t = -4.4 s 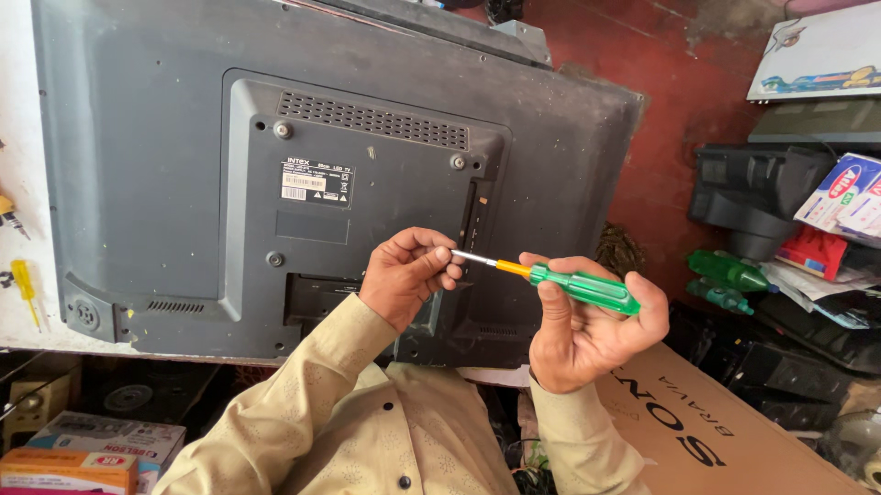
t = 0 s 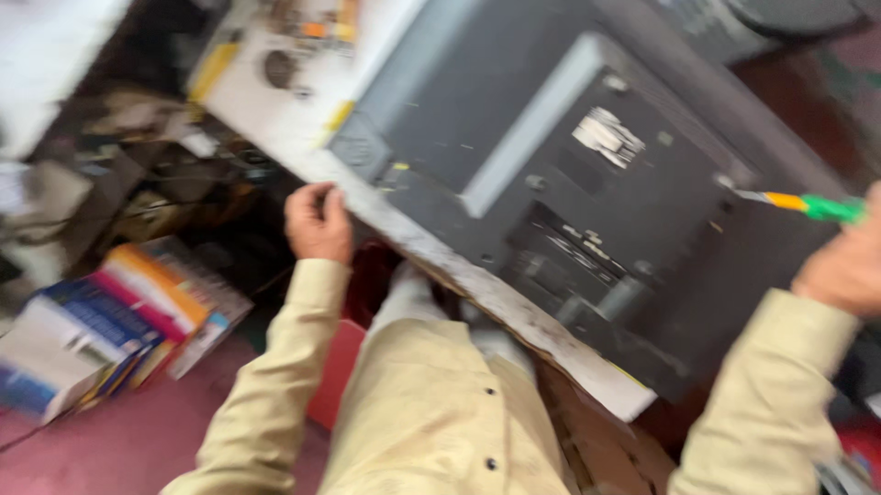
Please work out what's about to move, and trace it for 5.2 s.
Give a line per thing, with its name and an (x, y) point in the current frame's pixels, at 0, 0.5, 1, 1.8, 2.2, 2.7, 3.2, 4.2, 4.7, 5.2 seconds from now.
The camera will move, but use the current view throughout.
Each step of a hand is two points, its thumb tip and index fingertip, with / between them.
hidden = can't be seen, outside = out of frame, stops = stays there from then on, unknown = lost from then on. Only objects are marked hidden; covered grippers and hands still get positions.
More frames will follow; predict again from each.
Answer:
green-handled screwdriver with yellow collar: hidden hidden hidden (828, 238) (825, 224) (843, 239) (842, 244) (798, 233) (773, 217) (780, 203)
dark grey flat-screen TV: (599, 158) (593, 170) (585, 160) (573, 153) (575, 155) (575, 153) (573, 155) (580, 150) (579, 154) (585, 144)
left hand: (338, 172)/(326, 163) (406, 193)/(351, 154) (400, 196)/(344, 155) (402, 211)/(345, 173) (402, 209)/(347, 172) (402, 210)/(347, 172) (402, 212)/(348, 175) (400, 210)/(351, 171) stops

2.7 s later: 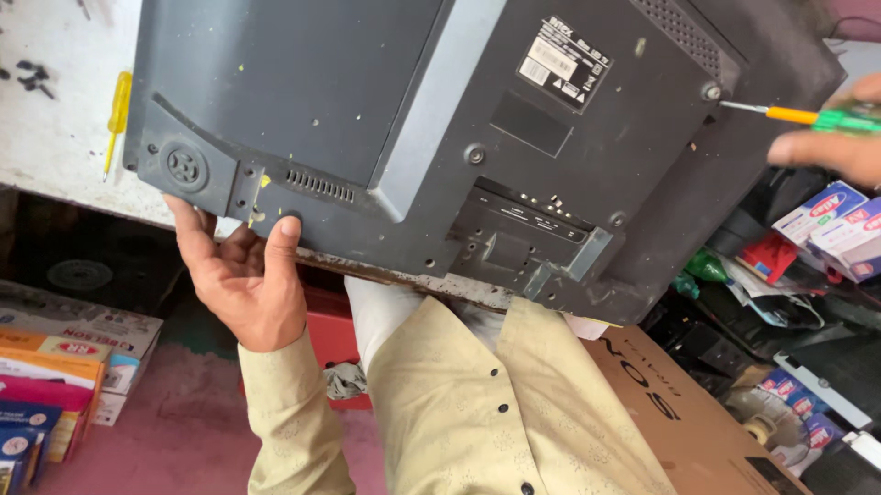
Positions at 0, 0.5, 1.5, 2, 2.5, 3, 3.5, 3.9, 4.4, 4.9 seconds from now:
green-handled screwdriver with yellow collar: (819, 120) (816, 124) (777, 124) (758, 116) (778, 106) (782, 41) (762, 22) outside outside outside
dark grey flat-screen TV: (523, 94) (520, 96) (532, 92) (529, 95) (534, 75) (540, 66) (536, 72) (535, 73) (534, 86) (534, 86)
left hand: (291, 223)/(179, 191) (292, 226)/(182, 194) (289, 227)/(184, 191) (290, 227)/(177, 182) (289, 217)/(177, 174) (283, 222)/(171, 174) (280, 230)/(174, 191) (292, 220)/(181, 178) (236, 248)/(200, 228) (33, 141)/(12, 133)
right hand: (786, 139)/(793, 121) (775, 131)/(777, 124) (788, 157)/(826, 139) (789, 152)/(828, 144) (789, 116)/(813, 125) (811, 52)/outside (818, 48)/outside outside outside outside

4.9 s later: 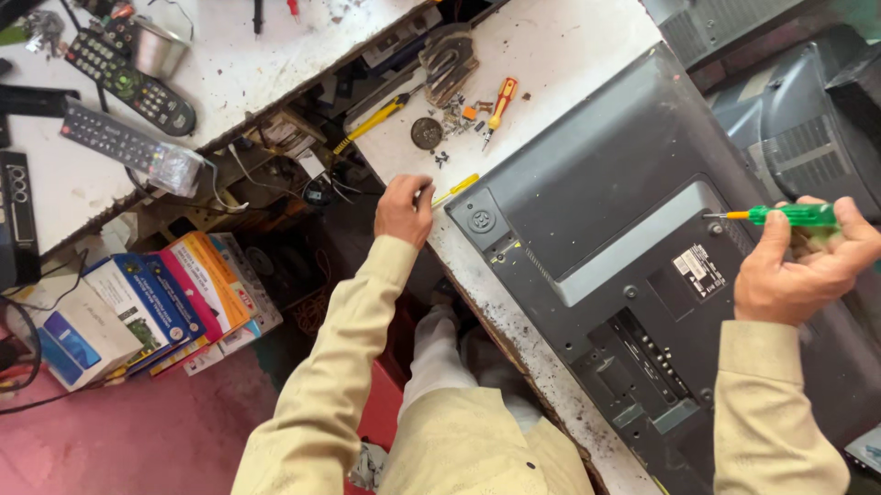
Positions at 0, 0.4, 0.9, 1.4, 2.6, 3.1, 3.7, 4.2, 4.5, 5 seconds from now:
green-handled screwdriver with yellow collar: (760, 214) (778, 333) (799, 471) outside outside (690, 456) (686, 443) (681, 443) (675, 452) (680, 461)
left hand: (435, 184)/(431, 177) (442, 154)/(434, 150) (439, 160)/(442, 157) (559, 416)/(567, 414) (578, 428)/(589, 415) (535, 397)/(540, 388) (531, 394)/(536, 385) (657, 428)/(673, 443) (654, 431)/(663, 433) (668, 429)/(670, 436)
right hand: (782, 232)/(832, 217) (807, 352)/outside (828, 490)/outside outside outside (684, 461)/(732, 486) (676, 446)/(733, 461) (713, 483)/(736, 472) (702, 475)/(724, 478) (686, 478)/(697, 487)

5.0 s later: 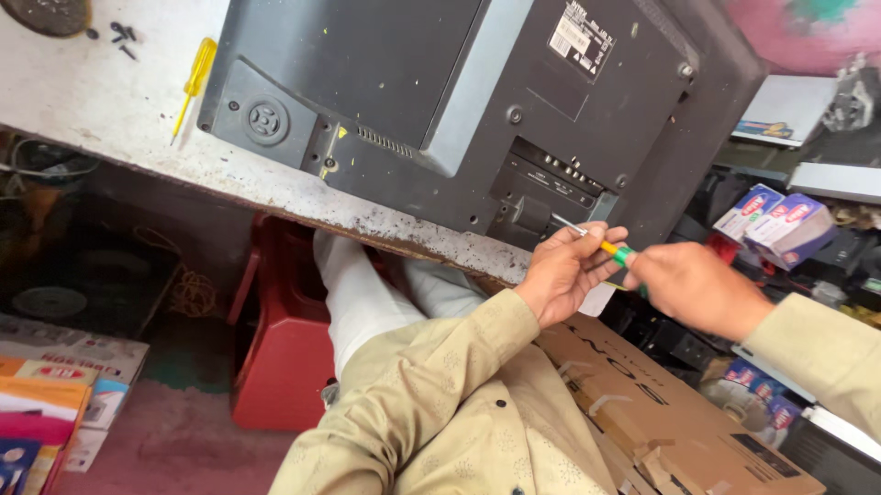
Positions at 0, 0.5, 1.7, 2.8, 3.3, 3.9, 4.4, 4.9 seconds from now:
green-handled screwdriver with yellow collar: (617, 252) (632, 235) (599, 296) (588, 332) (614, 303) (576, 228) (570, 218) (580, 220)
left hand: (597, 227)/(600, 231) (586, 219)/(594, 228) (245, 132)/(235, 133) (487, 256)/(496, 256) (512, 233)/(526, 225) (525, 209)/(534, 206) (527, 207)/(536, 204) (537, 201)/(559, 193)
right hand: (630, 268)/(638, 265) (618, 259)/(630, 240) (599, 313)/(606, 279) (590, 347)/(597, 328) (613, 321)/(625, 297) (596, 255)/(591, 236) (592, 258)/(579, 230) (586, 216)/(596, 237)

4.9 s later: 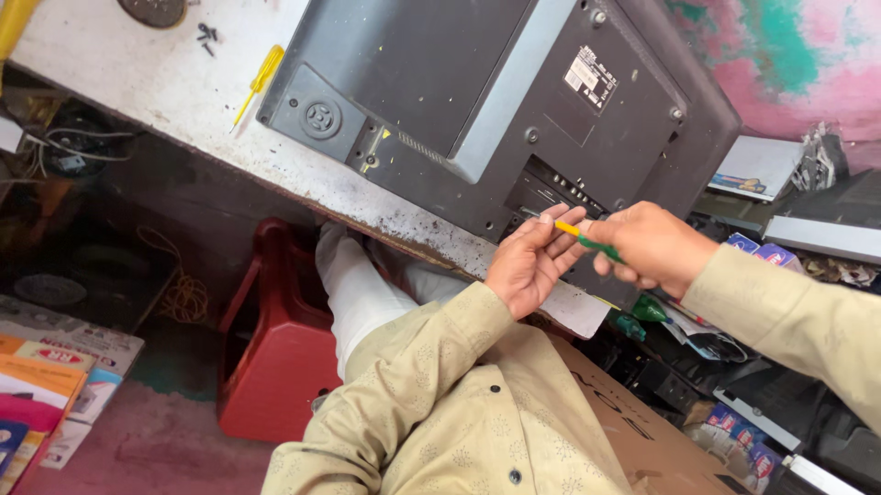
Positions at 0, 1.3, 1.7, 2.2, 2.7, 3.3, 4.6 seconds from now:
green-handled screwdriver with yellow collar: (581, 235) (592, 228) (582, 231) (586, 228) (590, 225) (577, 222) (599, 301)
left hand: (542, 217)/(562, 212) (557, 206)/(565, 209) (551, 206)/(555, 217) (550, 208)/(552, 218) (461, 228)/(467, 241) (185, 36)/(175, 7) (470, 249)/(480, 251)
right hand: (586, 230)/(594, 252) (589, 237)/(613, 221) (594, 240)/(605, 242) (590, 252)/(611, 233) (609, 239)/(616, 269) (584, 230)/(587, 259) (599, 317)/(602, 288)

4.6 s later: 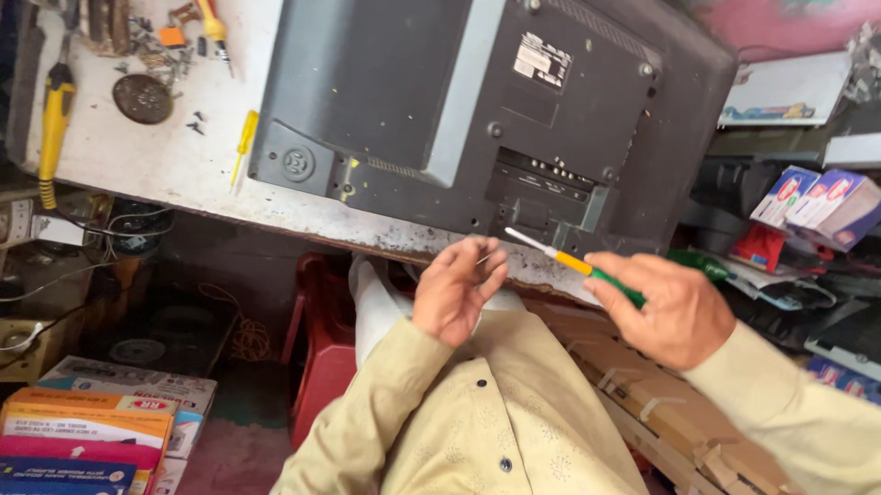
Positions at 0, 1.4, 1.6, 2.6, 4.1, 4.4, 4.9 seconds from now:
green-handled screwdriver with yellow collar: (591, 271) (594, 275) (595, 266) (601, 244) (606, 251) (611, 247) (599, 250)
left hand: (466, 245)/(478, 245) (546, 248)/(560, 249) (547, 242)/(561, 245) (567, 228)/(579, 229) (569, 224)/(585, 230) (529, 240)/(539, 245) (198, 115)/(184, 100)
right hand: (592, 286)/(592, 257) (606, 298)/(610, 270) (606, 287)/(609, 261) (604, 250)/(618, 248) (604, 255)/(624, 259) (615, 237)/(619, 267) (608, 255)/(606, 265)

